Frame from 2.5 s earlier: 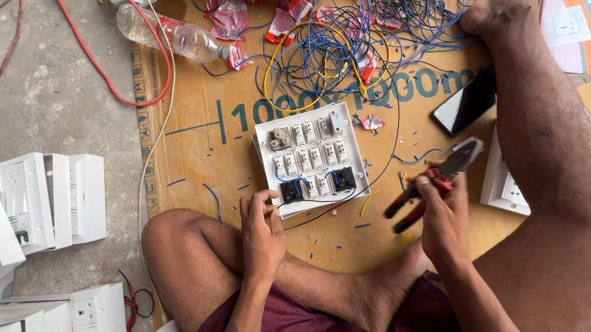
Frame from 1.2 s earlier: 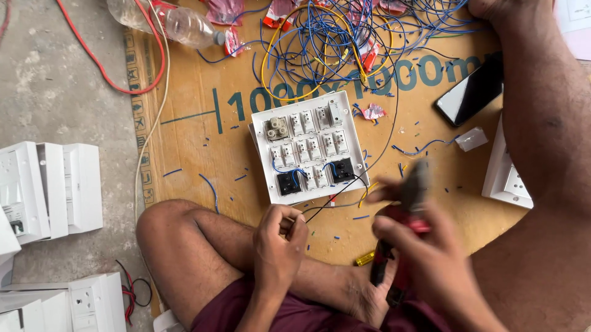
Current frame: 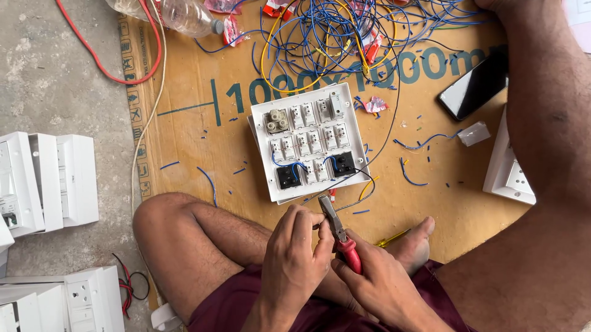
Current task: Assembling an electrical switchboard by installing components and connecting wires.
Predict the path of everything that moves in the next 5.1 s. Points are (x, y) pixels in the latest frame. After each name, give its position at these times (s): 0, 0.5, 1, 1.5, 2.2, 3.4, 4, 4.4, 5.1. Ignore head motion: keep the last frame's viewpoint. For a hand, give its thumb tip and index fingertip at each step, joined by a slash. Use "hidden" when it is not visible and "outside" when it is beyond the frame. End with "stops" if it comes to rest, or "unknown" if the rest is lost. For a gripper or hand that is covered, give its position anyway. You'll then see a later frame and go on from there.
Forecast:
red-handled pliers: (344, 242) (346, 240) (347, 241) (341, 256) (427, 190) (364, 211) (362, 214) (362, 216) (371, 222)
short black wire: (373, 187) (373, 187) (373, 187) (373, 187) (362, 186) (335, 175) (356, 173) (357, 175) (351, 170)
left hand: (327, 223)/(318, 223) (328, 224)/(321, 221) (330, 224)/(322, 221) (318, 233)/(334, 200) (343, 228)/(341, 220) (332, 189)/(336, 195) (339, 197)/(337, 198) (339, 200)/(336, 203) (351, 205)/(349, 205)
right hand: (336, 265)/(338, 244) (337, 264)/(333, 246) (335, 259)/(330, 245) (334, 278)/(333, 279) (394, 235)/(392, 181) (366, 245)/(360, 211) (368, 245)/(369, 205) (373, 249)/(370, 207) (379, 268)/(371, 224)

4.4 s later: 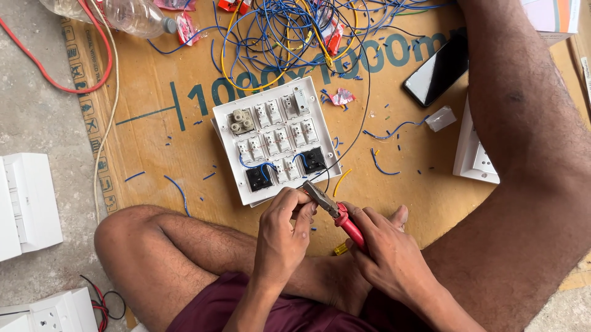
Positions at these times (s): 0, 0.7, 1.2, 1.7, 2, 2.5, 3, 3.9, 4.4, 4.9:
red-handled pliers: (340, 215) (350, 220) (356, 213) (355, 205) (351, 206) (396, 172) (389, 177) (345, 207) (325, 231) (325, 234)
short black wire: (328, 178) (322, 172) (343, 176) (342, 170) (341, 174) (328, 180) (342, 186) stops
left hand: (314, 203)/(311, 205) (327, 206)/(325, 207) (324, 195)/(333, 208) (360, 206)/(327, 204) (354, 199)/(317, 212) (326, 200)/(299, 212) (273, 242)/(281, 233) (296, 214)/(295, 211) (298, 215)/(293, 218) (291, 223)/(288, 233)
right hand: (353, 248)/(347, 205) (360, 266)/(350, 221) (372, 246)/(360, 203) (353, 223)/(359, 210) (350, 222)/(355, 211) (380, 196)/(380, 186) (389, 211)/(371, 188) (345, 235)/(336, 222) (328, 258)/(322, 231) (334, 260)/(325, 214)

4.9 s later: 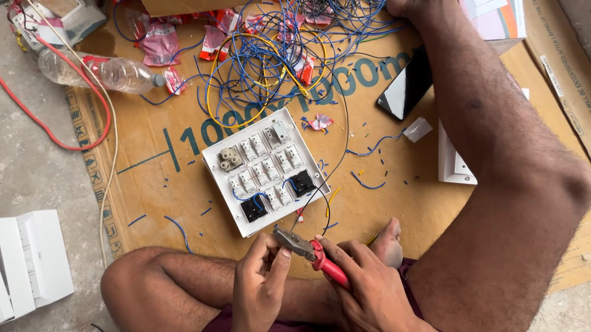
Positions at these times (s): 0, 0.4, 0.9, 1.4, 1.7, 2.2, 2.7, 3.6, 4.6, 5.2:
red-handled pliers: (319, 255) (322, 255) (322, 257) (322, 257) (324, 250) (331, 241) (383, 198) (355, 198) stops
long black wire: (344, 157) (342, 157) (340, 159) (338, 159) (334, 161) (343, 160) (337, 159) (334, 171) (336, 170) (340, 169)
short black wire: (329, 208) (329, 208) (329, 208) (329, 208) (329, 208) (329, 208) (329, 208) (313, 210) (314, 212) (319, 208)
left hand: (287, 248)/(285, 258) (292, 248)/(289, 245) (295, 244)/(290, 248) (285, 257)/(298, 259) (299, 254)/(301, 246) (325, 238)/(297, 251) (289, 235)/(279, 243) (282, 262)/(285, 258) (289, 255)/(284, 253) (287, 257)/(288, 258)
right hand: (333, 281)/(320, 236) (336, 284)/(333, 263) (338, 289)/(332, 262) (342, 277)/(331, 233) (346, 273)/(339, 239) (345, 256)/(337, 237) (371, 224)/(380, 209) (309, 256)/(299, 244) (300, 261)/(303, 248) (307, 258)/(299, 250)

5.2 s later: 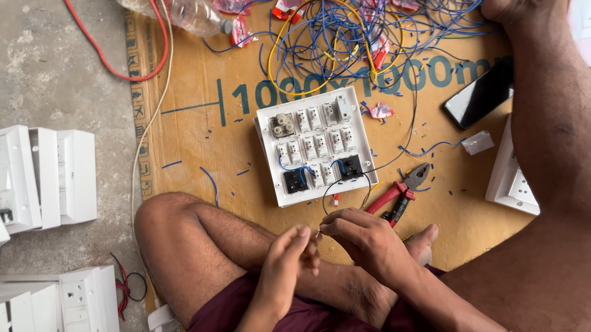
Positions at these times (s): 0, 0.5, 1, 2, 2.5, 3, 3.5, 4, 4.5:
long black wire: (402, 153) (401, 153) (405, 153) (405, 153) (406, 153) (403, 150) (402, 130) (423, 124) (428, 120)
short black wire: (369, 189) (368, 189) (371, 186) (372, 188) (371, 188) (368, 186) (359, 169) (359, 141) (362, 143)
left hand: (312, 234)/(312, 236) (319, 233)/(315, 237) (317, 236)/(314, 237) (321, 233)/(319, 242) (314, 237)/(313, 234) (310, 225)/(302, 237) (271, 148)/(264, 148) (286, 184)/(291, 183) (337, 200)/(336, 186)
right hand: (333, 239)/(328, 230) (338, 241)/(330, 230) (336, 239)/(331, 228) (334, 236)/(331, 226) (334, 235)/(329, 224) (332, 236)/(326, 228) (330, 224)/(327, 214) (337, 196)/(341, 186) (346, 198)/(348, 190)

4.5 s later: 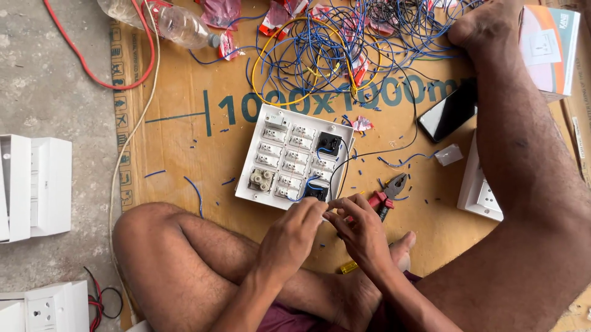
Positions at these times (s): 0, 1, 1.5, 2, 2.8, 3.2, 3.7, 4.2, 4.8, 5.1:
yellow tester screwdriver: (350, 267) (350, 267) (350, 267) (329, 267) (334, 198) (328, 200) (322, 204) (320, 202) (307, 207) (300, 209)
long black wire: (410, 144) (413, 140) (391, 146) stops
short black wire: (346, 167) (345, 176) (330, 167) stops
left hand: (320, 220)/(319, 207) (311, 219)/(320, 213) (279, 208)/(280, 194) (287, 215)/(289, 214) stops
right hand: (328, 217)/(331, 209) (335, 228)/(325, 218) (349, 271)/(340, 258) (334, 269)/(330, 259) (346, 201)/(347, 186) (337, 204)/(339, 189) (331, 208)/(330, 192) (329, 207)/(328, 192) (310, 219)/(296, 203) (309, 222)/(300, 201)

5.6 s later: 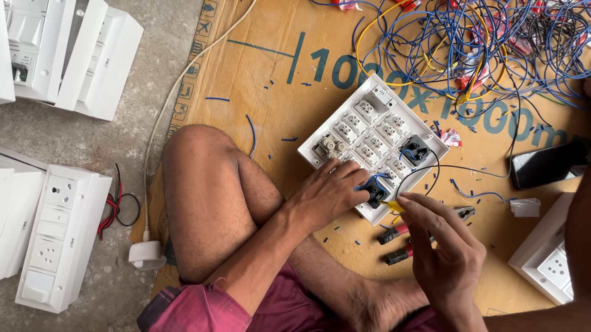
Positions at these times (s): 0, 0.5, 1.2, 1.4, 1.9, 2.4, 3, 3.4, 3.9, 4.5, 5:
yellow tester screwdriver: (395, 207) (394, 204) (396, 206) (405, 204) (461, 214) (414, 211) (403, 228) (401, 223) (398, 216) (400, 225) (398, 218)
long black wire: (495, 175) (495, 175) (495, 175) (495, 175) (495, 175) (504, 179) (501, 179) (504, 160) (501, 175) (499, 174) (495, 177)
right hand: (406, 216)/(406, 197) (404, 211)/(401, 193) (396, 216)/(397, 195) (402, 210)/(411, 194) (451, 214)/(450, 192) (396, 223)/(391, 213) (388, 223)/(390, 216) (388, 219)/(387, 212) (379, 210)/(395, 207) (385, 215)/(390, 210) (384, 210)/(389, 209)

